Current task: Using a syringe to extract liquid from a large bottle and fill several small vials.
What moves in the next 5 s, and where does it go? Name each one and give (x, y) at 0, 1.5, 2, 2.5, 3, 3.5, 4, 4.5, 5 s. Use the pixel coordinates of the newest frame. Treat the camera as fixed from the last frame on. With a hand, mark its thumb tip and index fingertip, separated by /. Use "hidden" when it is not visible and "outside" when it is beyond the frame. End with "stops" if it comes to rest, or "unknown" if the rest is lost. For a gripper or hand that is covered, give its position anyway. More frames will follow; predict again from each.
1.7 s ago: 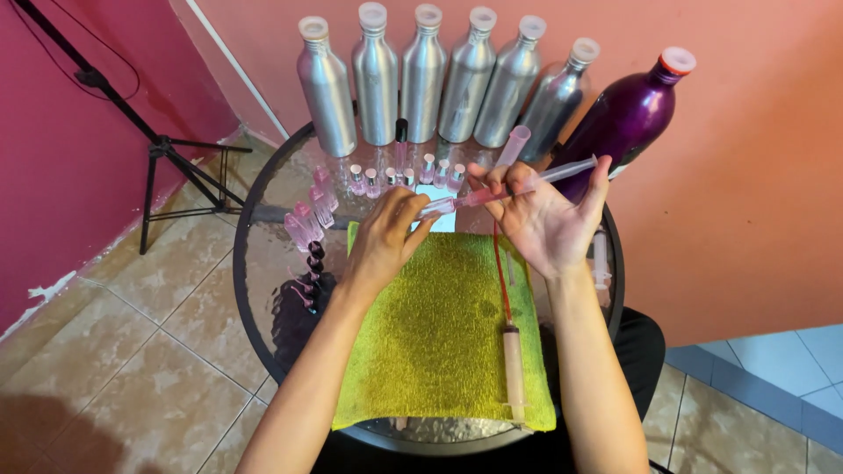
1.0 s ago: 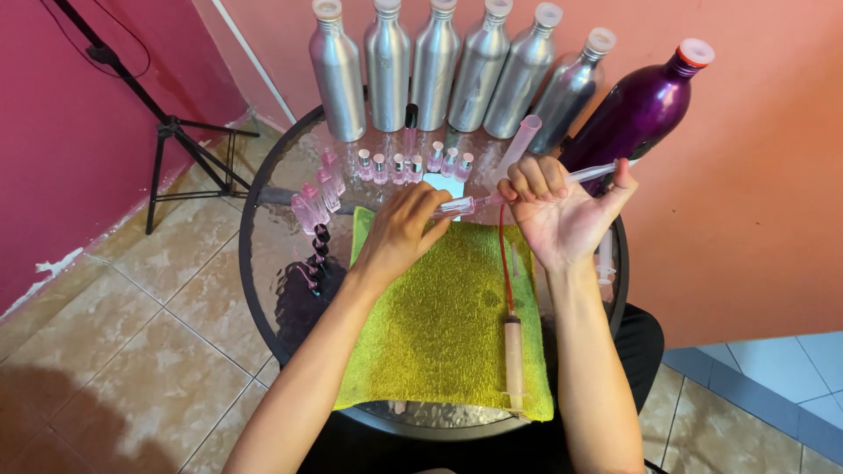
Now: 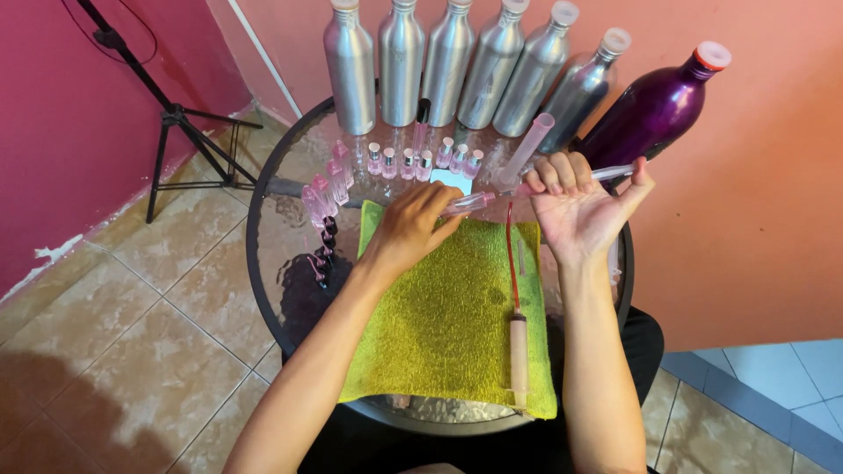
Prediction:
right hand: (648, 163)/(593, 191) (652, 165)/(608, 194) (650, 162)/(606, 192) (647, 159)/(608, 187) (646, 163)/(610, 187) (641, 164)/(608, 186) (630, 161)/(602, 185) stops

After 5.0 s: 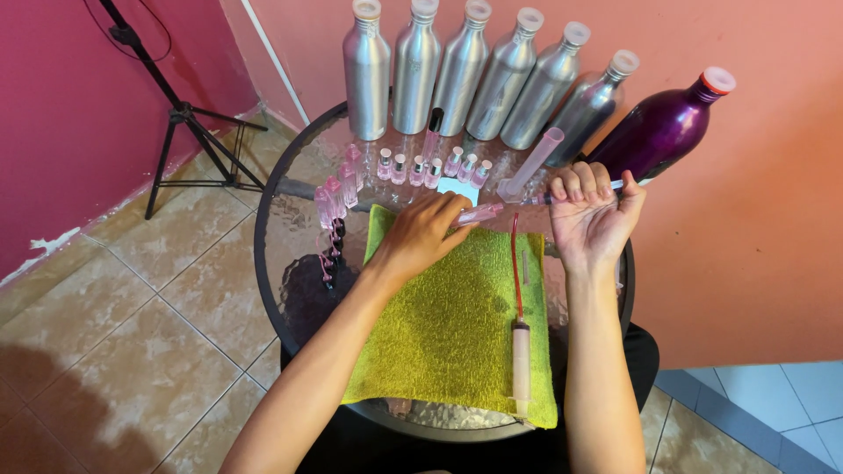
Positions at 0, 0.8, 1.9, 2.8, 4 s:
clear plastic syringe with needle: (584, 192) (568, 193) (567, 194) (552, 207) (555, 209)
slim clear glass vial: (476, 215) (467, 217) (467, 216) (470, 225) (498, 259)
left hand: (465, 230)/(470, 213) (468, 231)/(464, 221) (470, 232)/(464, 220) (478, 238)/(475, 220) (501, 273)/(499, 254)
right hand: (632, 174)/(608, 196) (616, 181)/(583, 207) (612, 183)/(581, 209) (597, 192)/(562, 227) (581, 175)/(563, 173)

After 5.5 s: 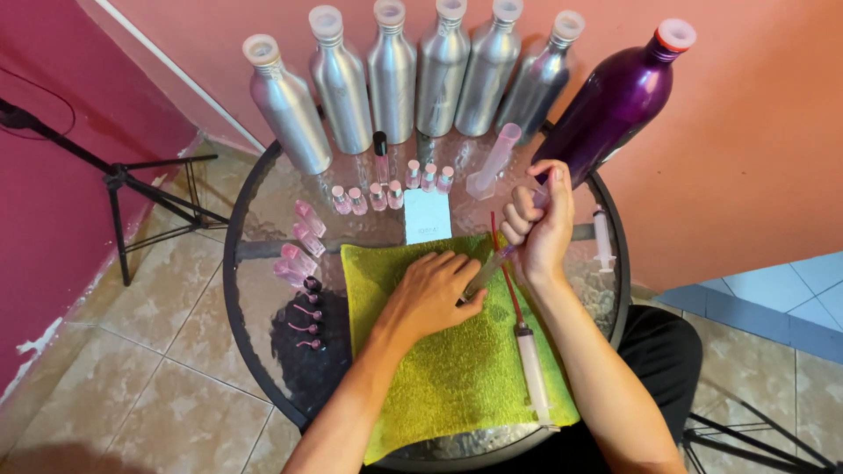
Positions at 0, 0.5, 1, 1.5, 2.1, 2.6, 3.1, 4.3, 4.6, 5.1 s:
clear plastic syringe with needle: (533, 211) (545, 205) (532, 194) (546, 207) (559, 211) (559, 208) (559, 207) (567, 207) stops
right hand: (554, 170)/(536, 172) (567, 166)/(545, 170) (546, 168)/(530, 161) (572, 166)/(548, 154) (591, 164)/(561, 148) (597, 162)/(566, 143) (600, 161)/(568, 141) (609, 160)/(577, 139) stops

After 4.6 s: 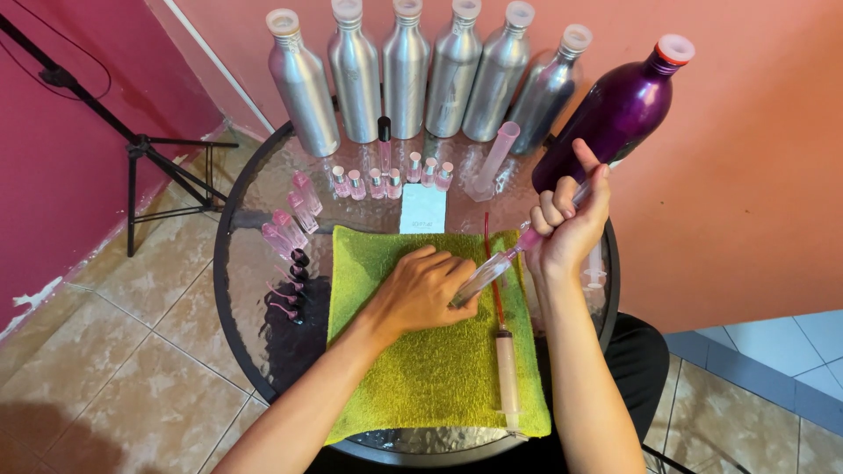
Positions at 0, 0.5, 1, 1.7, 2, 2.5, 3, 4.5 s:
clear plastic syringe with needle: (558, 211) (558, 210) (544, 200) (550, 221) (551, 219) stops
left hand: (476, 299)/(475, 279) (476, 298)/(474, 281) (473, 290)/(470, 276) (489, 310)/(484, 290) stops
right hand: (605, 167)/(576, 145) (603, 168)/(576, 147) (560, 164)/(566, 137) (587, 169)/(575, 161) (586, 165)/(573, 161) (588, 164)/(569, 154) (591, 165)/(572, 152) (593, 170)/(580, 148)

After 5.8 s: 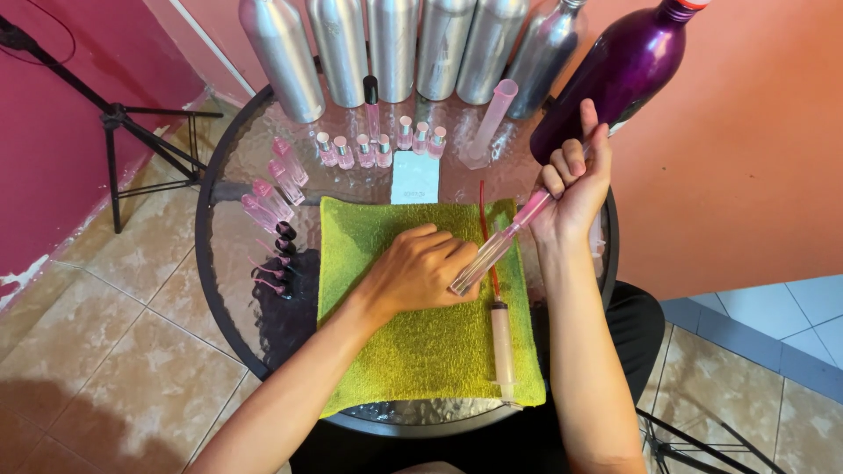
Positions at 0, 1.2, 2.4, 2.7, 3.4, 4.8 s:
clear plastic syringe with needle: (556, 182) (556, 179) (553, 164) (536, 159) (544, 165) (527, 160)
slim clear glass vial: (479, 263) (480, 265) (445, 202) (437, 194) (440, 198) (420, 189)
left hand: (481, 287)/(473, 263) (482, 287)/(474, 264) (438, 220)/(426, 217) (427, 208)/(419, 203) (428, 206)/(423, 195) (415, 195)/(406, 186)
right hand: (602, 128)/(586, 106) (604, 127)/(586, 105) (649, 137)/(590, 169) (635, 144)/(537, 163) (632, 140)/(569, 188) (620, 140)/(547, 173)

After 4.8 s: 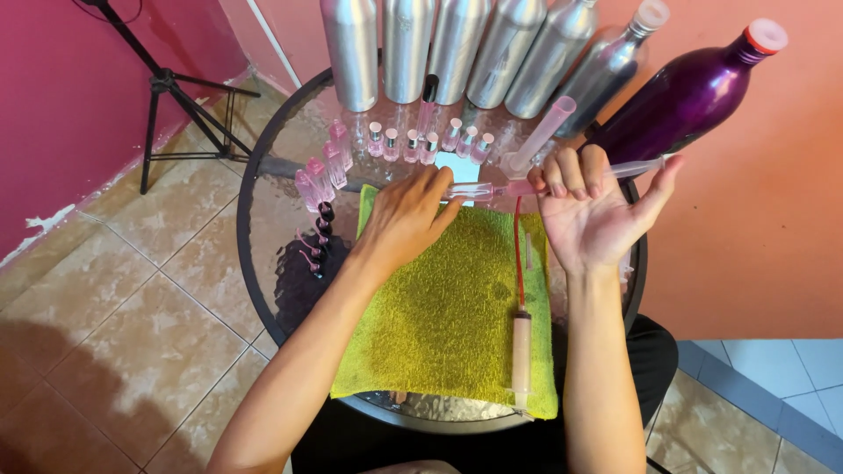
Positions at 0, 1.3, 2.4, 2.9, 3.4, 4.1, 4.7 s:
left hand: (457, 197)/(448, 188) (451, 199)/(454, 188) (453, 196)/(454, 185) (452, 194)/(450, 185) (455, 197)/(454, 184) (458, 202)/(454, 183) (470, 210)/(454, 197)
right hand: (679, 171)/(599, 194) (666, 169)/(586, 196) (683, 180)/(599, 195) (692, 170)/(618, 205) (683, 169)/(619, 206) (680, 168)/(621, 206) (661, 164)/(605, 207)

